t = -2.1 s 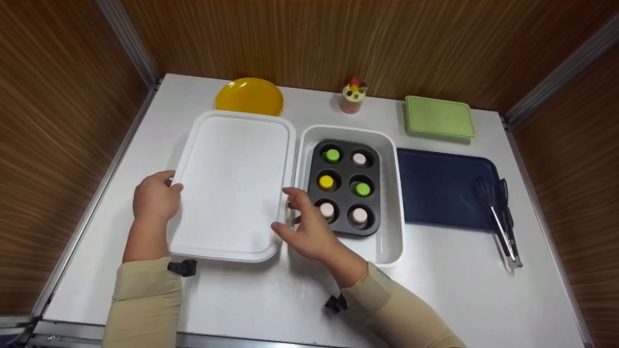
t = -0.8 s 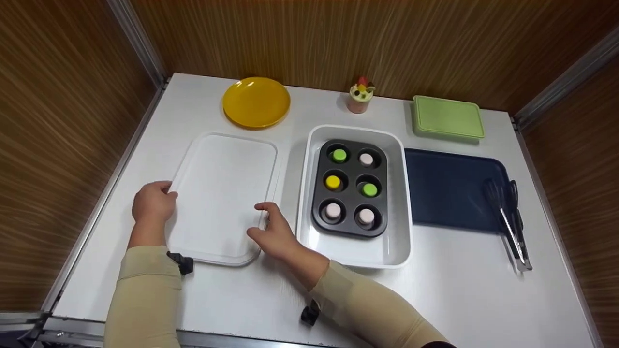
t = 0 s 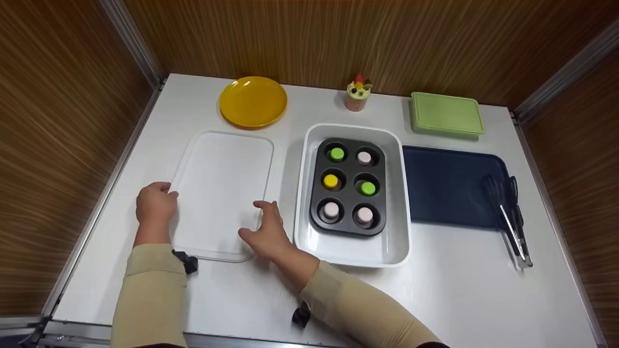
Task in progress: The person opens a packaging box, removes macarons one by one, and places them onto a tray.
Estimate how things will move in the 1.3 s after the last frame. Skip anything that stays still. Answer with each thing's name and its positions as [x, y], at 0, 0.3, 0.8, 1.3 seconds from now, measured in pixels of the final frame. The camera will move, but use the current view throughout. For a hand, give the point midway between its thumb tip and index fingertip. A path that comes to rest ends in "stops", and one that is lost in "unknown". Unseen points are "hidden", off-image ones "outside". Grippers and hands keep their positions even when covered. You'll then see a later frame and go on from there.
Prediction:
left hand: [177, 186] [174, 182] [263, 178] [311, 212]
right hand: [253, 213] [257, 207] [307, 177] [369, 161]

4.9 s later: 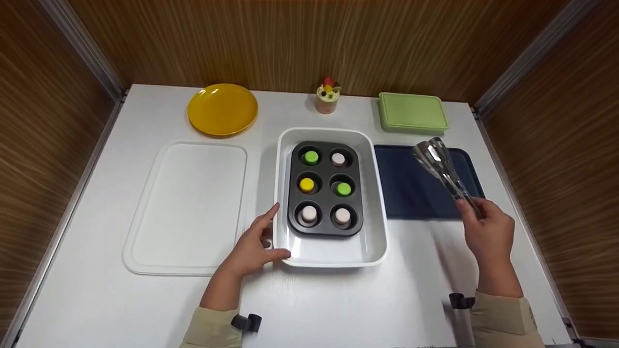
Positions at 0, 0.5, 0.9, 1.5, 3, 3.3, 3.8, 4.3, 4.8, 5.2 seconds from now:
metal tongs: [450, 177] [422, 177] [396, 184] [364, 199] [338, 215] [336, 216] [336, 217] [345, 213] [365, 193] [385, 175]
pale pink macaron: [309, 214] [309, 214] [309, 214] [309, 214] [309, 214] [309, 214] [308, 213] [311, 205] [330, 179] [352, 158]
right hand: [469, 198] [447, 199] [427, 204] [398, 210] [368, 222] [366, 224] [365, 226] [373, 220] [394, 203] [414, 191]

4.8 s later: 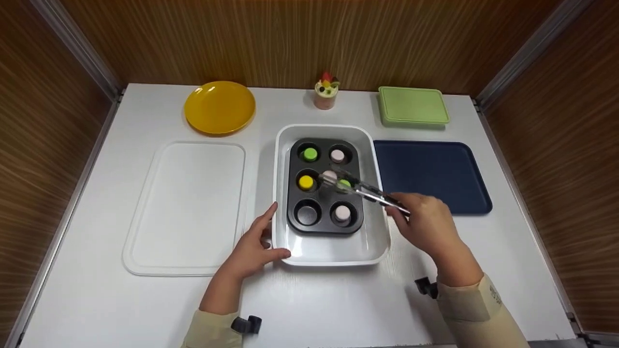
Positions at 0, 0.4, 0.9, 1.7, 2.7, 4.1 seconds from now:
metal tongs: [364, 191] [383, 173] [408, 161] [406, 162] [407, 164] [369, 165]
pale pink macaron: [329, 177] [351, 155] [382, 139] [387, 145] [385, 148] [382, 150]
right hand: [394, 200] [415, 187] [434, 176] [429, 175] [427, 179] [395, 180]

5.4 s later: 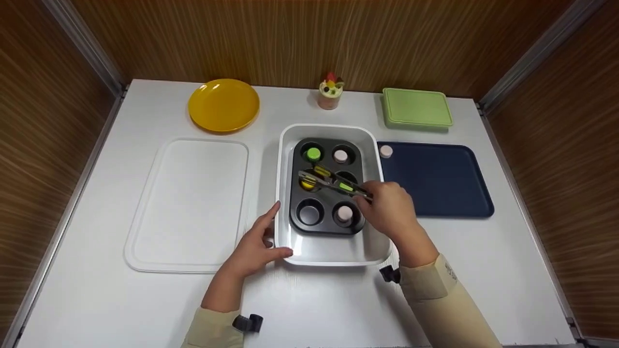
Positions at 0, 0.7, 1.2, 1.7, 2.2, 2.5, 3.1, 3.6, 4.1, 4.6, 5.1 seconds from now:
metal tongs: [339, 185] [336, 187] [335, 187] [337, 184] [346, 180] [356, 177] [390, 166] [419, 159] [437, 158] [441, 161] [438, 163]
yellow macaron: [308, 182] [308, 182] [310, 180] [311, 175] [317, 168] [326, 163] [360, 144] [392, 135] [415, 136] [422, 142] [420, 147]
right hand: [364, 194] [361, 196] [360, 199] [361, 194] [371, 190] [380, 187] [413, 179] [443, 174] [458, 173] [462, 175] [457, 176]

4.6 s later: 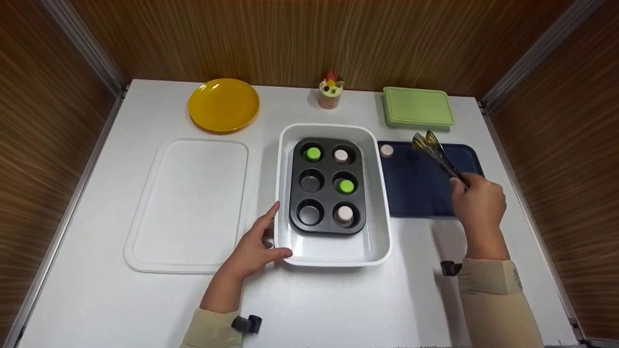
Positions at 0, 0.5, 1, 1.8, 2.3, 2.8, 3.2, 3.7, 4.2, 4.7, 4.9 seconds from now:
metal tongs: [442, 160] [439, 162] [439, 164] [441, 160] [429, 152] [400, 143] [370, 139] [350, 142] [341, 148] [335, 154] [333, 156]
right hand: [463, 174] [458, 176] [457, 178] [462, 173] [449, 166] [423, 160] [394, 155] [373, 155] [363, 159] [358, 166] [356, 167]

